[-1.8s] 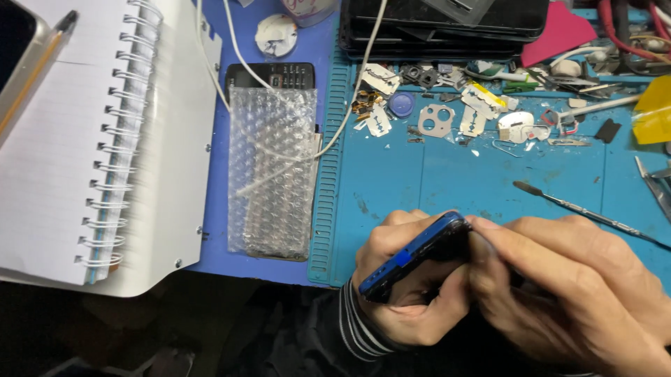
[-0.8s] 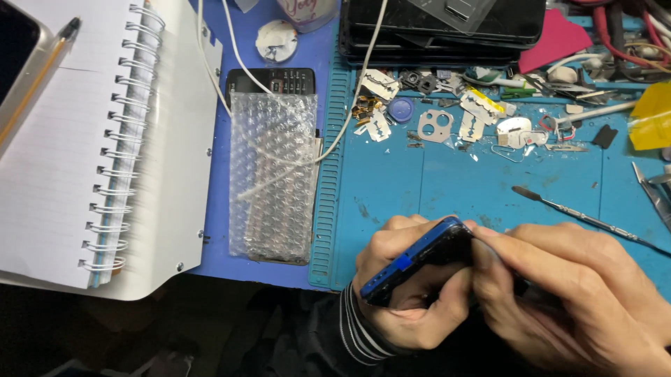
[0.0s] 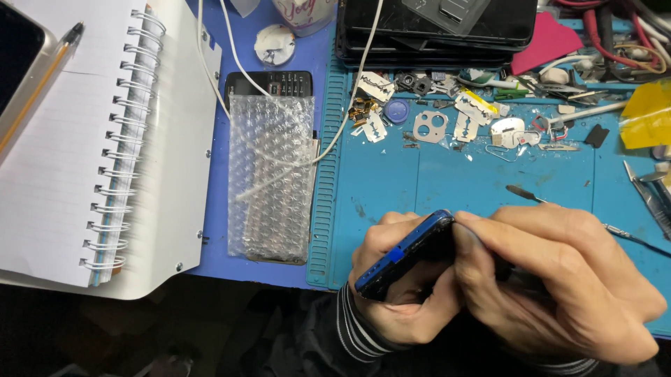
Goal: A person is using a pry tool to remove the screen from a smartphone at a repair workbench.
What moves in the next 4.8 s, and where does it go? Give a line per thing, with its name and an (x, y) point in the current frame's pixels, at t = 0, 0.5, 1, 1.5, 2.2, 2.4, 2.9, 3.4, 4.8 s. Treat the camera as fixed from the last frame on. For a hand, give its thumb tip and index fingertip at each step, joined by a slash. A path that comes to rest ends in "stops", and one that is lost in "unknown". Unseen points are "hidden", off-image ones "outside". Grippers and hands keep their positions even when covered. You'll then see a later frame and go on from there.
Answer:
left hand: (455, 266)/(432, 222) (454, 266)/(431, 221) (457, 267)/(433, 222) (459, 266)/(448, 219) (454, 266)/(431, 220) (453, 265)/(429, 221) (455, 264)/(429, 219) (457, 267)/(438, 219) (450, 266)/(428, 223)
right hand: (456, 220)/(478, 214) (455, 216)/(484, 212) (465, 218)/(489, 211) (479, 239)/(494, 218) (466, 222)/(487, 212) (461, 214)/(485, 208) (465, 219)/(477, 217) (476, 221)/(493, 218) (469, 229)/(479, 211)

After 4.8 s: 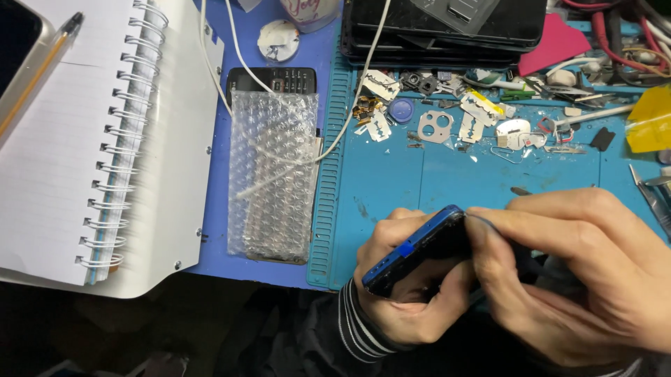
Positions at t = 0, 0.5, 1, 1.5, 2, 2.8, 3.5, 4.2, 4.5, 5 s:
blue smartphone with black screen: (428, 254) (436, 254) (443, 256) (432, 257) (428, 257) (433, 260) (435, 256) (449, 253) (448, 253) (442, 250)
thin dark-handled pry tool: hidden hidden hidden hidden hidden hidden hidden (533, 206) (519, 206) (503, 229)
left hand: (461, 267)/(442, 224) (459, 366)/(441, 335) (465, 319)/(448, 283) (464, 266)/(455, 226) (462, 267)/(441, 222) (466, 272)/(445, 225) (466, 269)/(448, 222) (466, 262)/(445, 202) (465, 260)/(443, 199) (467, 265)/(454, 206)

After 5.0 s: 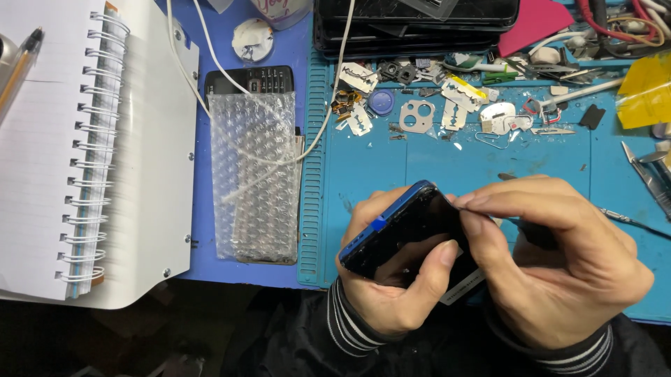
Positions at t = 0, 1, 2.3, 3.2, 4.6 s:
thin dark-handled pry tool: (478, 212) (486, 213) (489, 218) hidden (510, 256)
left hand: (442, 252)/(423, 192) (447, 253)/(426, 195) (444, 254)/(427, 198) (444, 254)/(424, 204) (444, 259)/(423, 208)
right hand: (465, 218)/(488, 201) (462, 218)/(479, 199) (466, 224)/(476, 201) (463, 221)/(472, 206) (462, 229)/(473, 209)

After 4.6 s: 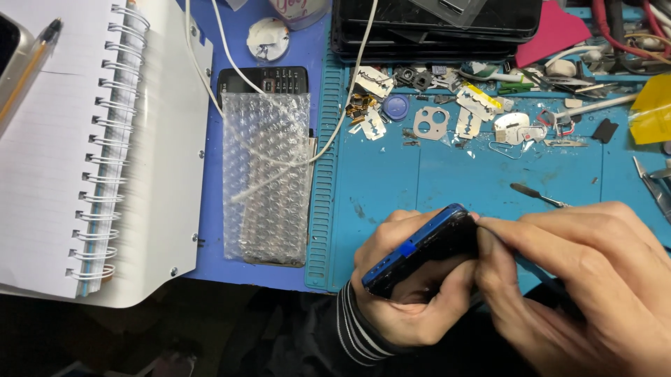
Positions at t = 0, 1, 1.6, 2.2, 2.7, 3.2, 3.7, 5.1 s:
left hand: (463, 268)/(446, 216) (464, 268)/(449, 218) (464, 270)/(450, 219) (463, 266)/(445, 219) (466, 269)/(445, 221) (463, 268)/(446, 221) (461, 267)/(444, 222) (467, 276)/(462, 223)
right hand: (482, 238)/(496, 219) (490, 247)/(508, 227) (489, 239)/(506, 226) (481, 241)/(498, 220) (483, 233)/(499, 218) (481, 234)/(498, 218) (480, 228)/(495, 216) (478, 252)/(501, 237)

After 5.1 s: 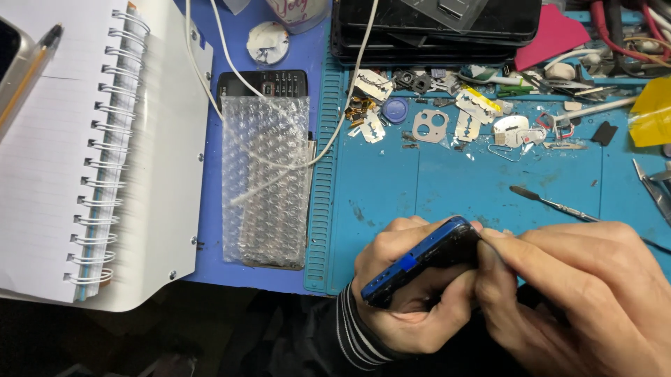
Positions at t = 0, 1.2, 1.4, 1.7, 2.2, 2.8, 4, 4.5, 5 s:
thin dark-handled pry tool: hidden (536, 282) (530, 278) (525, 271) (525, 269) (527, 269) (544, 273) stops
left hand: (464, 278)/(459, 225) (469, 270)/(459, 228) (464, 273)/(444, 226) (466, 274)/(446, 227) (466, 273)/(445, 229) (464, 275)/(446, 229) stops
right hand: (475, 254)/(498, 239) (487, 252)/(507, 237) (474, 257)/(494, 229) (475, 254)/(495, 225) (475, 244)/(493, 221) (472, 241)/(494, 220) (483, 230)/(504, 225) stops

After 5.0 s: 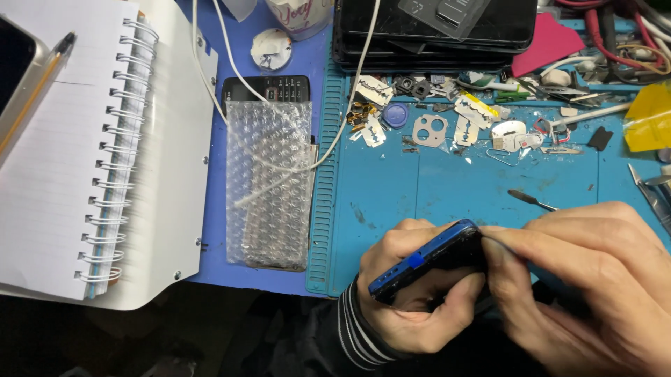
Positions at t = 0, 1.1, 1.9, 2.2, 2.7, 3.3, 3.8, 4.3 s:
thin dark-handled pry tool: (543, 274) (537, 269) (535, 283) (540, 283) (537, 284) (542, 276) (525, 283) hidden
right hand: (486, 236)/(503, 227) (485, 233)/(499, 223) (486, 242)/(501, 231) (488, 239)/(504, 233) (484, 246)/(498, 231) (490, 249)/(500, 233) (480, 252)/(499, 238) (481, 260)/(501, 244)

